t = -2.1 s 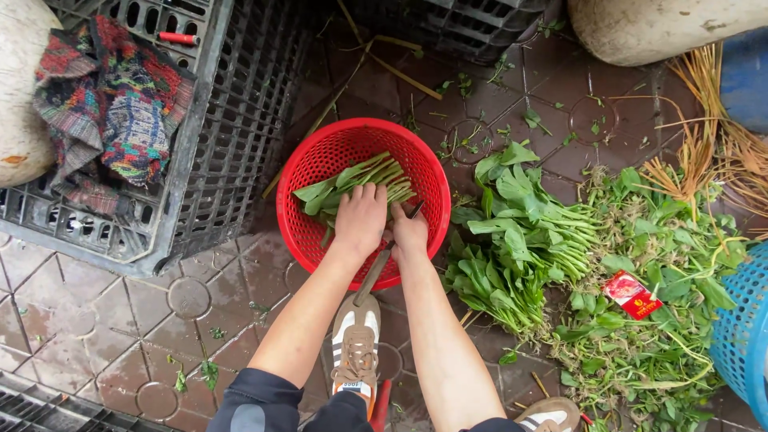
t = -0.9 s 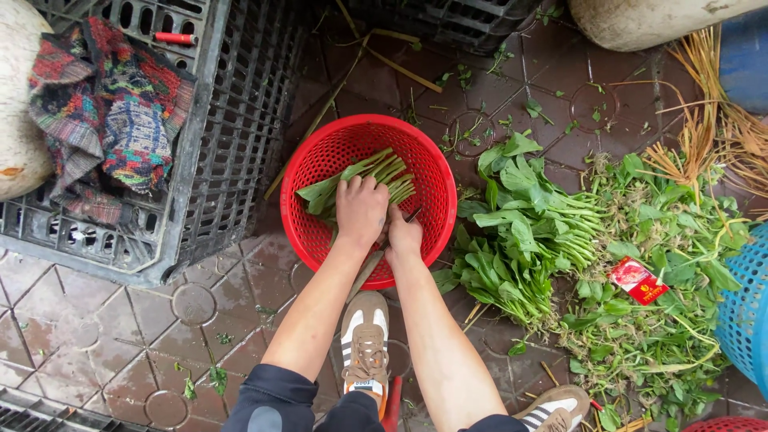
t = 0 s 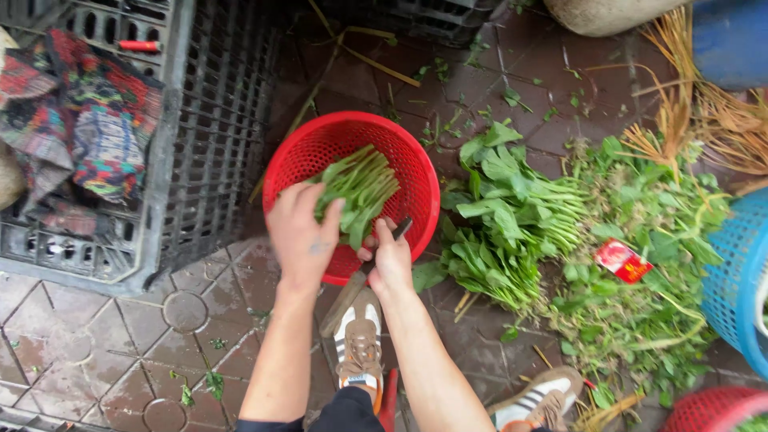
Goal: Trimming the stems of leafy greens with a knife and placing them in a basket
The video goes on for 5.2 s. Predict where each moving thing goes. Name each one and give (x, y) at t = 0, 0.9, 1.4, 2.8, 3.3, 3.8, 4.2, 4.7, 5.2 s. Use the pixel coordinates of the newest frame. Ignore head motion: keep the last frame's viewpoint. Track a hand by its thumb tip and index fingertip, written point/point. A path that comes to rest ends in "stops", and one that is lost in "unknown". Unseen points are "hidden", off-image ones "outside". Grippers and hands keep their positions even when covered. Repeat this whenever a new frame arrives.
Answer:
knife with dark handle: (360, 280) (529, 357) (552, 348) outside outside outside outside outside outside
handful of leafy green stems: hidden hidden outside outside (509, 381) (507, 413) outside outside outside
left hand: (340, 200)/(323, 187) outside outside (566, 386)/(586, 360) outside/(601, 429) (573, 381)/(562, 362) (619, 386)/(603, 368) outside (644, 415)/(618, 406)
right hand: (379, 217)/(384, 218) (546, 300)/(540, 292) (519, 296)/(524, 293) (606, 400)/(602, 390) (480, 327)/(481, 319) (479, 340)/(486, 335) outside/(592, 391) outside/(630, 396) outside/(686, 413)

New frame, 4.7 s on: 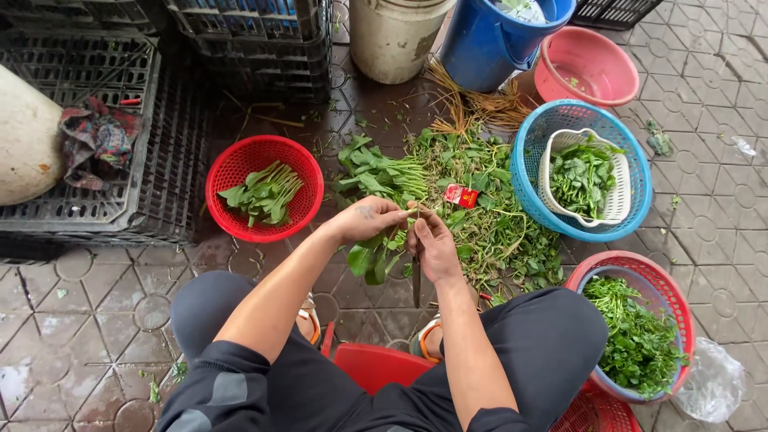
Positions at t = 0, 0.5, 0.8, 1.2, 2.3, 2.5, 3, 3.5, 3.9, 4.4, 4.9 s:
knife with dark handle: (416, 266) (432, 260) (433, 275) (432, 264) (403, 281) (419, 284) (418, 269) (418, 273) (417, 268) (431, 267) (423, 230)
handful of leafy green stems: (377, 246) (400, 231) (383, 227) (355, 190) (382, 246) (372, 225) (358, 199) (360, 200) (363, 207) (388, 221) (383, 215)
left hand: (407, 215)/(405, 228) (424, 212)/(419, 220) (413, 216)/(404, 218) (394, 205)/(388, 214) (405, 229)/(401, 228) (396, 215)/(394, 217) (394, 221)/(386, 222) (394, 225)/(391, 222) (394, 227)/(387, 231) (401, 215)/(399, 214) (381, 188)/(391, 189)
right hand: (418, 220)/(412, 203) (442, 215)/(441, 201) (419, 220)/(425, 204) (473, 218)/(460, 224) (380, 243)/(385, 243) (397, 229)/(396, 234) (410, 221)/(411, 206) (413, 224)/(410, 209) (432, 212)/(420, 204) (416, 217)/(421, 213) (397, 218)/(404, 213)

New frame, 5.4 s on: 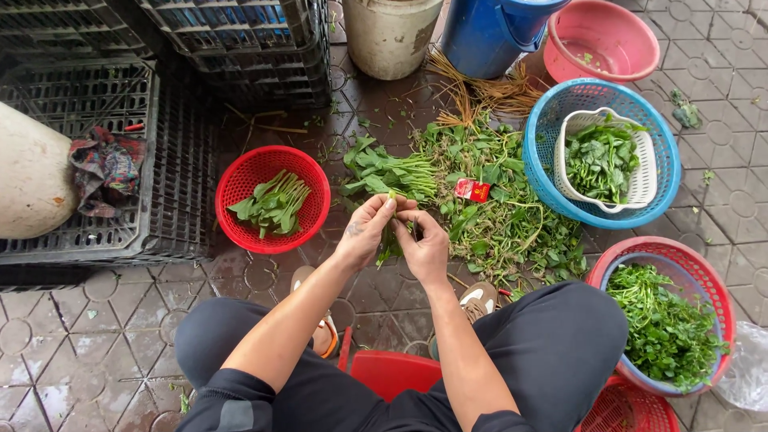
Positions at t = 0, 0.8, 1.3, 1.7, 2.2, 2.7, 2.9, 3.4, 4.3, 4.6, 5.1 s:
knife with dark handle: (416, 233) (438, 288) (432, 289) (470, 280) (432, 261) (426, 273) (423, 270) (419, 260) (432, 243) (455, 260) (430, 264)
handful of leafy green stems: (389, 234) (300, 175) (328, 177) (357, 213) (381, 241) (395, 239) (392, 237) (379, 239) (323, 167) (359, 199) (365, 234)
left hand: (392, 198)/(403, 198) (282, 142)/(300, 142) (330, 150)/(346, 156) (409, 222)/(396, 214) (404, 224)/(398, 227) (418, 217)/(416, 221) (410, 203)/(409, 214) (386, 205)/(401, 207) (332, 144)/(346, 152) (412, 218)/(401, 200) (393, 230)/(389, 232)
right hand: (392, 220)/(395, 217) (428, 245)/(430, 243) (414, 245)/(415, 249) (432, 240)/(431, 239) (424, 224)/(415, 212) (435, 220)/(429, 214) (408, 229)/(414, 223) (389, 235)/(392, 227) (419, 242)/(422, 241) (426, 228)/(425, 224) (429, 221)/(412, 216)

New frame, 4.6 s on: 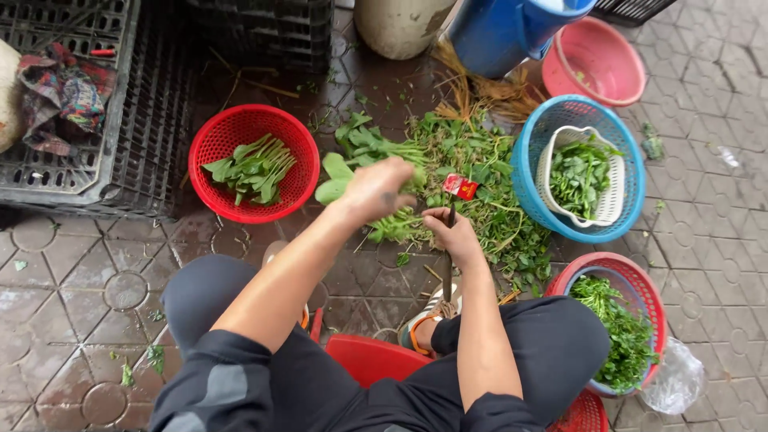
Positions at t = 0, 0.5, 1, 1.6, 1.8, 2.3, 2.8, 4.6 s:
knife with dark handle: (449, 254) (428, 256) (414, 263) (427, 260) (431, 244) (477, 171) (524, 96) hidden
handful of leafy green stems: (366, 180) (366, 217) (372, 223) (373, 215) (372, 210) (338, 219) (350, 188) hidden
left hand: (419, 208)/(409, 188) (395, 217)/(390, 218) (408, 215)/(404, 210) (409, 212)/(406, 208) (403, 216)/(398, 212) (387, 248)/(383, 233) (394, 200)/(391, 197) unknown
right hand: (425, 220)/(424, 215) (436, 213)/(415, 205) (422, 208)/(418, 200) (403, 220)/(405, 210) (400, 219)/(401, 214) (414, 230)/(419, 228) (574, 11)/(553, 23) unknown

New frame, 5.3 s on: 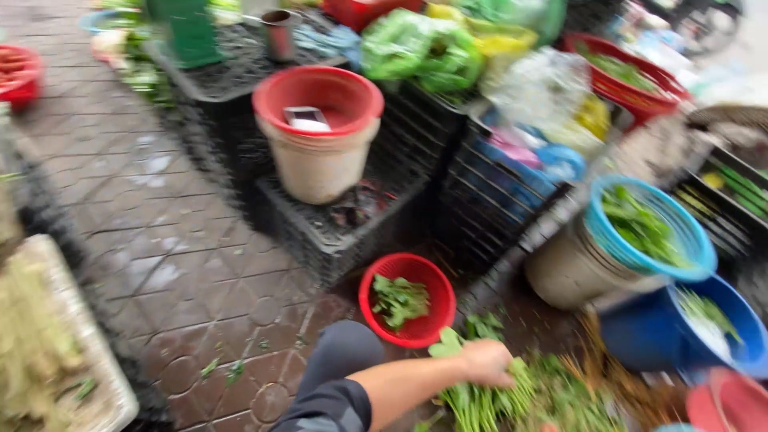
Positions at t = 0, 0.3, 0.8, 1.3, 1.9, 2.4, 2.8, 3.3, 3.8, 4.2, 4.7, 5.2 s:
knife with dark handle: hidden hidden outside (671, 417) outside outside outside outside outside outside outside outside
handful of leafy green stems: (474, 358) (487, 372) (485, 389) (495, 361) (504, 321) (492, 303) (488, 338) (467, 386) (473, 406) (486, 420) (486, 409) (490, 422)
left hand: (512, 388)/(499, 380) (521, 404)/(510, 395) (519, 428)/(510, 422) (534, 372)/(526, 371) (524, 302)/(527, 322) (509, 286)/(512, 303) (532, 362)/(525, 362) (503, 416)/(491, 407) outside/(493, 429) (533, 427)/(523, 422) (519, 384)/(523, 395) (523, 399)/(528, 416)

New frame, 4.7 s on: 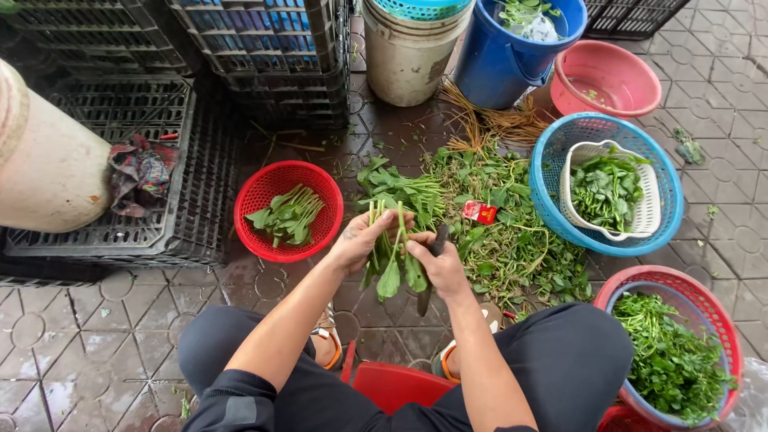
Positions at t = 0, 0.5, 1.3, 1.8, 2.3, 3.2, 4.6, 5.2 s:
knife with dark handle: (431, 270) (431, 273) (435, 261) (477, 273) (441, 283) (436, 274) (444, 241) (470, 262)
handful of leafy green stems: (386, 250) (395, 257) (315, 181) (392, 225) (373, 241) (387, 246) (310, 174) (389, 224)
left hand: (395, 209)/(407, 212) (405, 218)/(419, 225) (321, 145)/(335, 152) (427, 242)/(428, 233) (414, 237)/(405, 244) (399, 211)/(403, 216) (318, 150)/(332, 154) (429, 239)/(425, 231)
right hand: (404, 248)/(404, 240) (406, 248)/(405, 243) (425, 263)/(429, 262) (450, 246)/(449, 244) (430, 242)/(430, 227) (416, 244)/(420, 236) (433, 240)/(436, 241) (439, 241)/(440, 226)

